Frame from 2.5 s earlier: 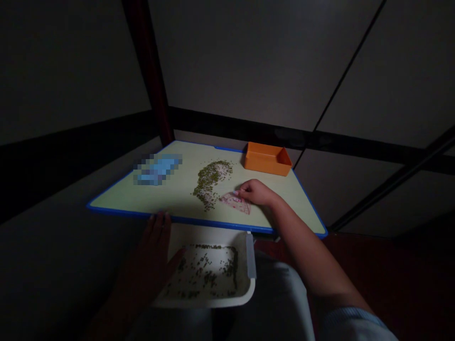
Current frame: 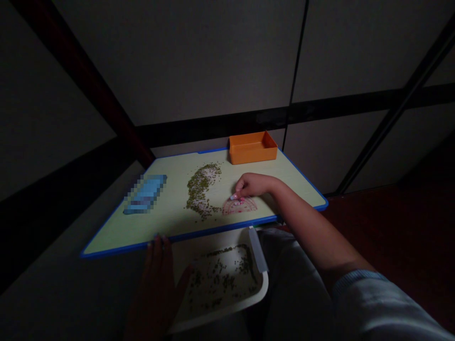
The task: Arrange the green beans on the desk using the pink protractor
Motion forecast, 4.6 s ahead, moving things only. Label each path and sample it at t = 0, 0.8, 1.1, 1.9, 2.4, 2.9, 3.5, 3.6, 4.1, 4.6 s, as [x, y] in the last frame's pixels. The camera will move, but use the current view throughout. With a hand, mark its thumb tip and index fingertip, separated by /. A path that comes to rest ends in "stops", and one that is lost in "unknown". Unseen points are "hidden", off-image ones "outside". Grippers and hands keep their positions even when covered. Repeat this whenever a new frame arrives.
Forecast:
right hand: [232, 200]/[242, 202] [234, 195]/[245, 198] [233, 197]/[244, 200] [235, 193]/[245, 197] [237, 194]/[246, 198] [236, 197]/[246, 200] [235, 192]/[246, 196] [235, 192]/[246, 196] [236, 198]/[246, 200] [234, 201]/[245, 203]

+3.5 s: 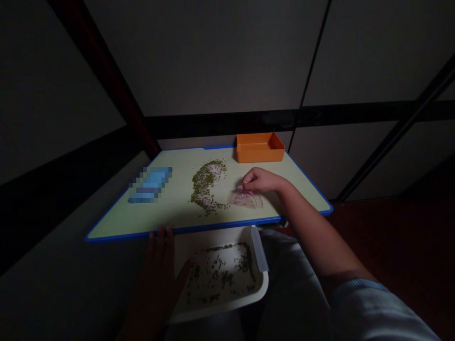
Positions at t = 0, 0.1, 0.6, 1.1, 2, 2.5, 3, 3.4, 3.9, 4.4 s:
right hand: [240, 190]/[250, 195] [240, 190]/[251, 195] [240, 196]/[250, 199] [238, 199]/[249, 202] [236, 196]/[246, 200] [243, 189]/[253, 193] [244, 192]/[254, 195] [244, 191]/[254, 195] [243, 194]/[253, 197] [240, 196]/[249, 200]

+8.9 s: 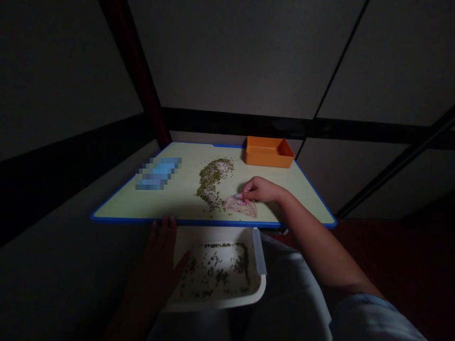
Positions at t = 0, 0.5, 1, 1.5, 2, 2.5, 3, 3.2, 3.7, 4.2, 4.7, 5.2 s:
pink protractor: [241, 205] [246, 201] [246, 202] [244, 202] [244, 202] [245, 201] [243, 198] [246, 193] [254, 185] [249, 185] [238, 190] [242, 197]
right hand: [239, 198]/[248, 204] [244, 194]/[255, 199] [244, 194]/[252, 201] [244, 194]/[254, 200] [241, 195]/[251, 201] [243, 193]/[253, 200] [241, 190]/[250, 198] [246, 185]/[253, 193] [257, 178]/[261, 184] [252, 176]/[256, 183] [236, 183]/[243, 188] [238, 190]/[246, 196]

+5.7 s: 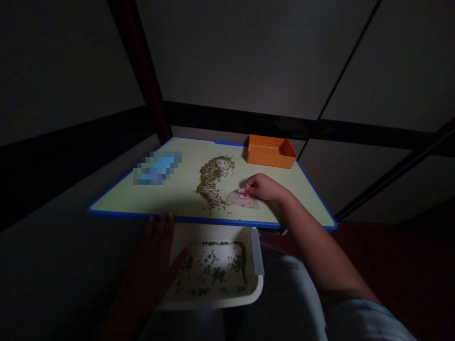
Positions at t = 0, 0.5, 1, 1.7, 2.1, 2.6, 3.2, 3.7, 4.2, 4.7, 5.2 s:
pink protractor: [243, 199] [240, 199] [243, 202] [239, 202] [240, 198] [238, 205] [237, 209] [237, 214] [238, 204] [233, 211] [237, 203]
right hand: [241, 191]/[248, 198] [239, 191]/[245, 199] [241, 193]/[248, 200] [235, 193]/[244, 201] [238, 190]/[248, 196] [237, 197]/[247, 203] [235, 201]/[246, 207] [234, 206]/[245, 210] [236, 197]/[245, 203] [231, 203]/[243, 208] [234, 195]/[247, 201]

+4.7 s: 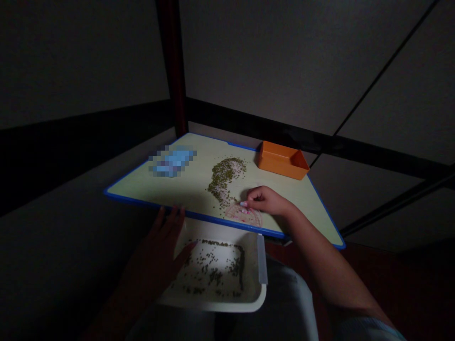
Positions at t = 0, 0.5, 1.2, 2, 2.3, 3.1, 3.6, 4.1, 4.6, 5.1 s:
left hand: [192, 244]/[184, 212] [191, 246]/[183, 214] [192, 247]/[181, 214] [192, 245]/[182, 213] [192, 246]/[182, 213] [192, 246]/[182, 214] [192, 246]/[182, 214] [192, 247]/[181, 213] [191, 247]/[180, 213] [185, 244]/[174, 212]
right hand: [242, 206]/[253, 212] [246, 198]/[257, 206] [244, 199]/[257, 206] [242, 199]/[254, 205] [242, 202]/[253, 208] [240, 202]/[251, 210] [240, 202]/[251, 208] [238, 201]/[252, 207] stops

